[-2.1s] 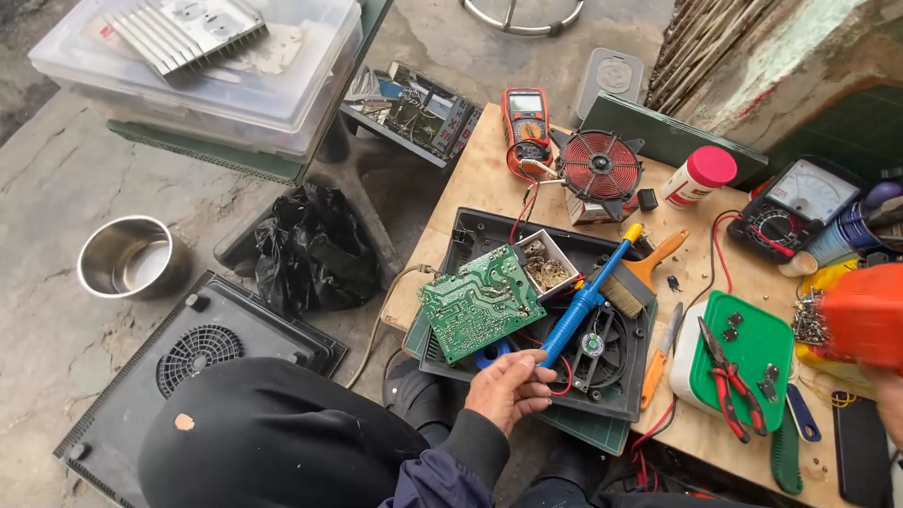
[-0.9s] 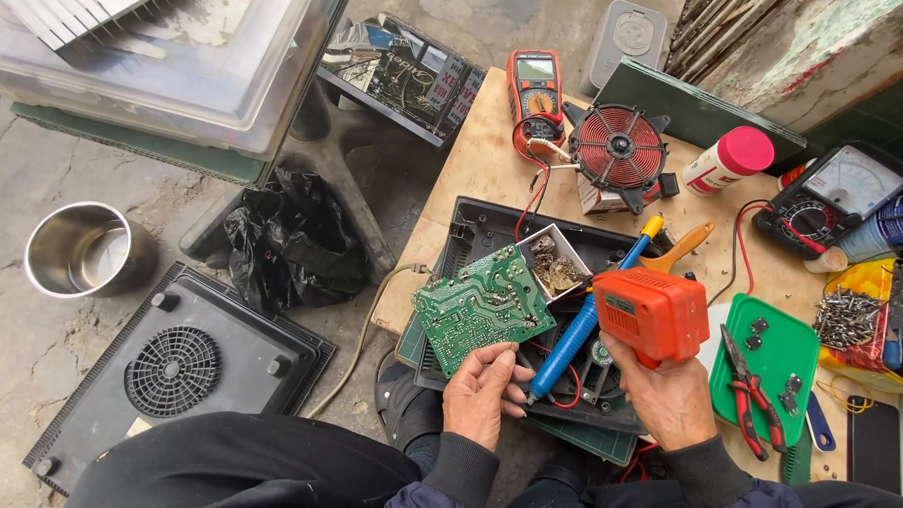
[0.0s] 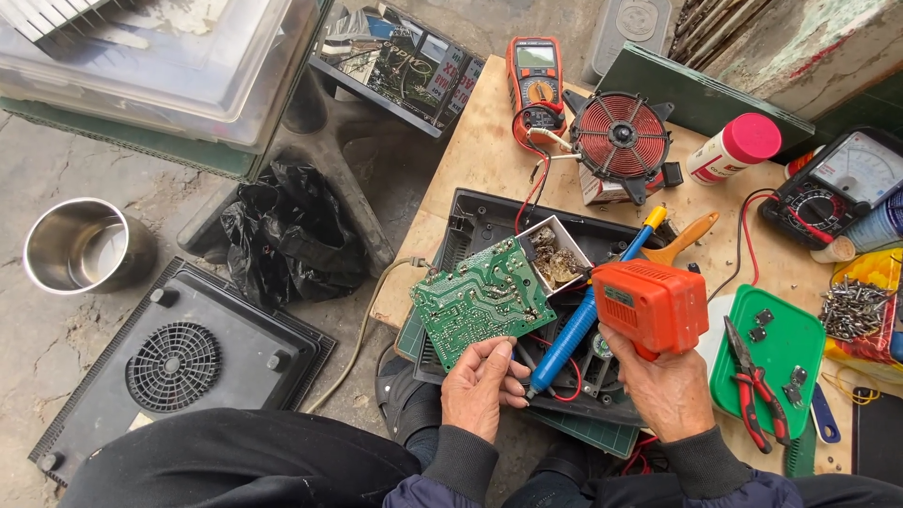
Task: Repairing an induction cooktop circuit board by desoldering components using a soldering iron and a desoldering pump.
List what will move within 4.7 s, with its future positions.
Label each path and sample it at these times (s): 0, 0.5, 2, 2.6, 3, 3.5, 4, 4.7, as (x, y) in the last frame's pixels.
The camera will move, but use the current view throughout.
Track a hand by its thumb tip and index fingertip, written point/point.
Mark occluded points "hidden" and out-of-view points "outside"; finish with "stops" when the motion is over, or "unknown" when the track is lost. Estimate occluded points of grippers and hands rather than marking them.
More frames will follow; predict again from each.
orange soldering gun: (649, 305) (677, 338) (644, 398) (641, 396) stops
right hand: (608, 333)/(616, 340) (620, 353)/(620, 359) (591, 423)/(591, 415) (588, 418)/(588, 410) (587, 416)/(588, 418) (589, 416)/(587, 419) (587, 420)/(588, 423) (584, 425)/(582, 425)

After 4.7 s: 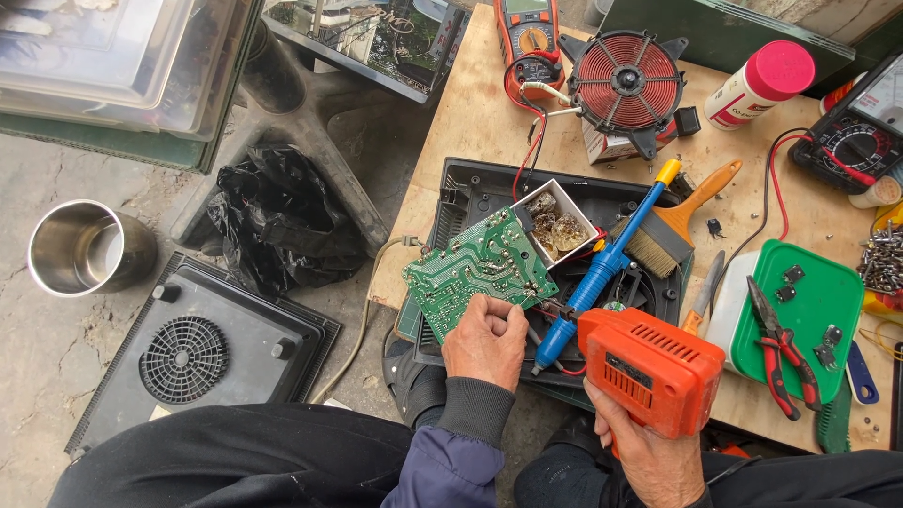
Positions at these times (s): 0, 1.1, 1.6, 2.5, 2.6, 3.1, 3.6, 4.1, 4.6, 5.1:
orange soldering gun: (649, 368) (650, 368) (652, 367) (653, 367) (652, 366) (653, 367) (685, 360) (677, 286) (675, 278) (668, 361)
left hand: (516, 311)/(510, 321) (518, 307)/(515, 317) (519, 306)/(515, 316) (520, 304)/(517, 312) (521, 304)/(516, 313) (522, 301)/(518, 310) (499, 318)/(497, 308) (488, 338)/(490, 338) (485, 339)/(488, 340) (500, 320)/(500, 334)
right hand: (593, 398)/(592, 397) (593, 392)/(595, 402) (593, 390)/(596, 403) (593, 389)/(595, 403) (593, 389)/(596, 407) (592, 388)/(598, 414) (612, 371)/(615, 409) (616, 306)/(628, 289) (616, 298)/(625, 289) (606, 383)/(608, 385)

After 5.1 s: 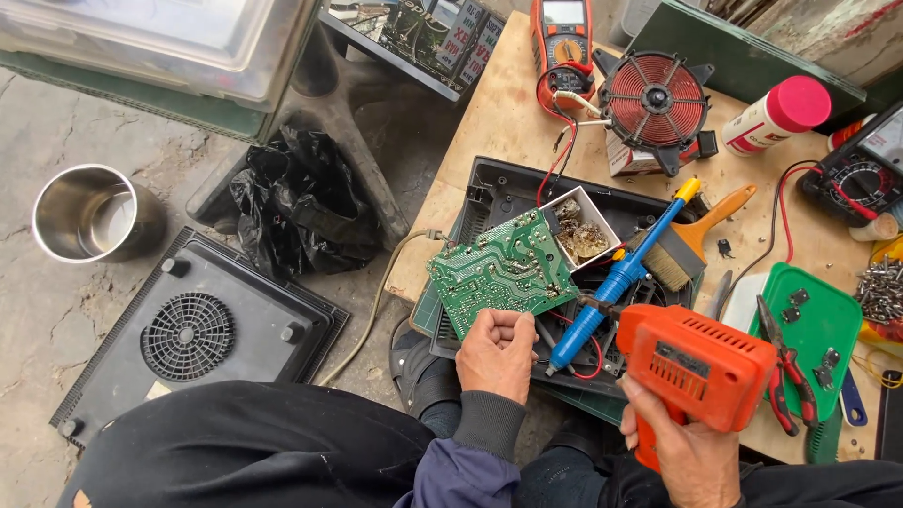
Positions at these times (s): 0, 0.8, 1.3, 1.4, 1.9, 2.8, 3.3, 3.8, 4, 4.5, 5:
orange soldering gun: (691, 365) (676, 372) stops
right hand: (630, 383)/(629, 386) (616, 389)/(620, 374) (614, 391)/(622, 369) (613, 391)/(619, 370) (614, 391)/(616, 379) (610, 389)/(612, 384) (610, 390)/(614, 380) (611, 389)/(613, 383) (611, 390)/(613, 384) (611, 391)/(614, 377) (610, 391)/(613, 386)

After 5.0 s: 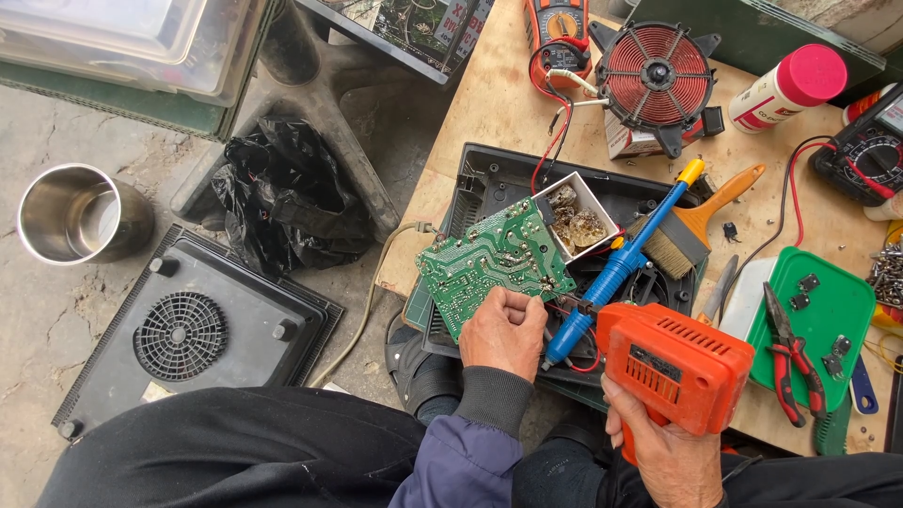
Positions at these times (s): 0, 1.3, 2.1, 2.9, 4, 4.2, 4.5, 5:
orange soldering gun: (673, 365) (672, 365) (672, 365) (671, 365) (672, 364) (671, 364) (692, 384) (692, 382)
short thin solder wire: (542, 294) (539, 291) (539, 292) (541, 290) hidden hidden hidden (526, 326)
left hand: (537, 300)/(531, 316) (530, 299)/(526, 300) (531, 298)/(528, 301) (531, 295)/(530, 298) (527, 303)/(520, 292) (505, 316)/(494, 305) (512, 349)/(506, 336) (518, 337)/(517, 328)
right hand: (610, 385)/(612, 380) (609, 385)/(611, 387) (610, 384)/(613, 383) (609, 386)/(610, 379) (610, 384)/(610, 385) (609, 384)/(611, 376) (620, 394)/(619, 403) (620, 392)/(621, 390)

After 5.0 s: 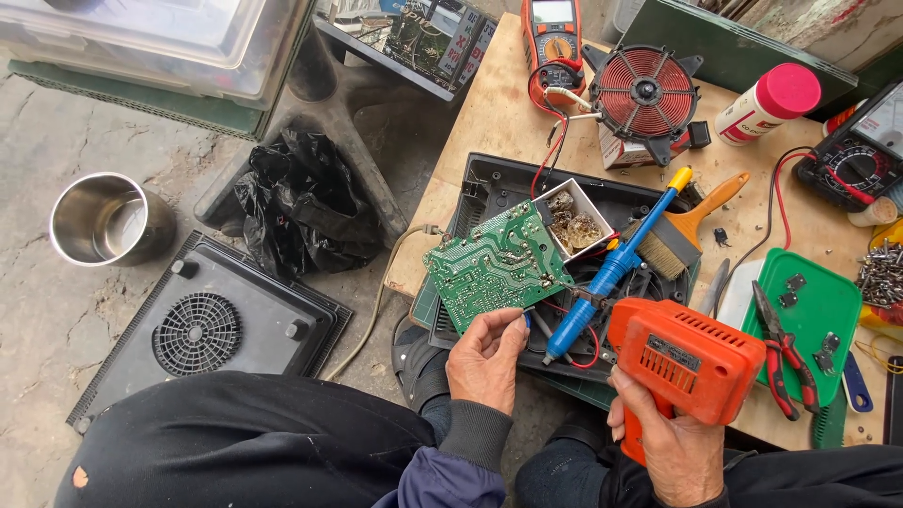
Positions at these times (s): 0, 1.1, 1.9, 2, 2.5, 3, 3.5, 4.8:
orange soldering gun: (684, 360) (667, 352) stops
short thin solder wire: (529, 313) (540, 289) (543, 289) (543, 289) (546, 288) hidden hidden (534, 303)
left hand: (522, 324)/(521, 316) (530, 297)/(531, 301) (533, 296)/(533, 300) (534, 295)/(533, 300) (538, 295)/(537, 296) (528, 293)/(525, 295) (506, 332)/(486, 323) (528, 312)/(526, 309)

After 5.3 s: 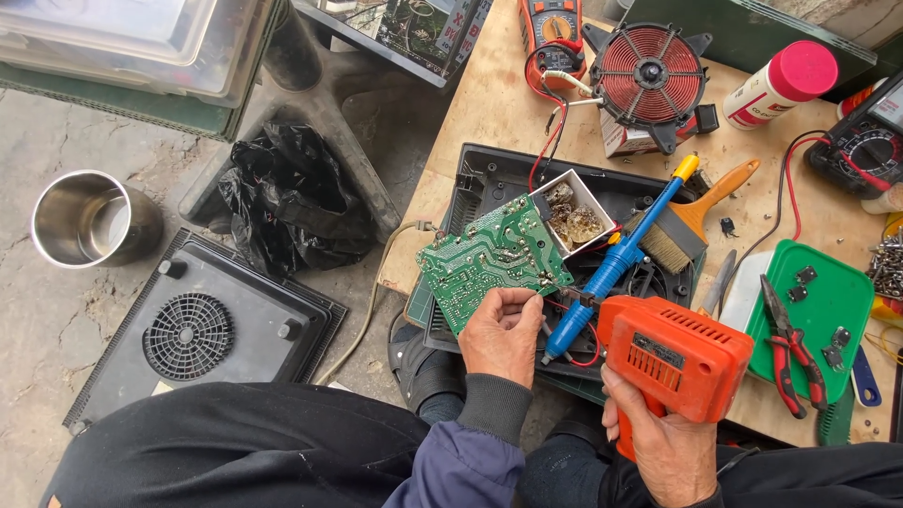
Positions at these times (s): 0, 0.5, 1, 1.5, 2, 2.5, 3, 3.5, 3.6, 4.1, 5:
orange soldering gun: (673, 357) (675, 357) (680, 358) (679, 357) (674, 361) (681, 359) (716, 363) (712, 368) (708, 367) (698, 364) (677, 359)
left hand: (536, 300)/(537, 302) (530, 297)/(533, 295) (531, 297)/(533, 294) (530, 317)/(526, 309) (540, 305)/(540, 300) (539, 309)/(540, 310) (564, 347)/(564, 343) (537, 342)/(538, 338) (548, 337)/(549, 338) (554, 334)/(552, 327) (552, 318)/(552, 315)
right hand: (609, 375)/(608, 378) (609, 374)/(608, 373) (613, 375)/(611, 372) (617, 375)/(615, 363) (616, 381)/(613, 368) (621, 375)/(617, 362) (646, 370)/(637, 378) (643, 374)/(634, 394) (641, 377)/(632, 390) (635, 378)/(626, 381) (616, 376)/(614, 385)

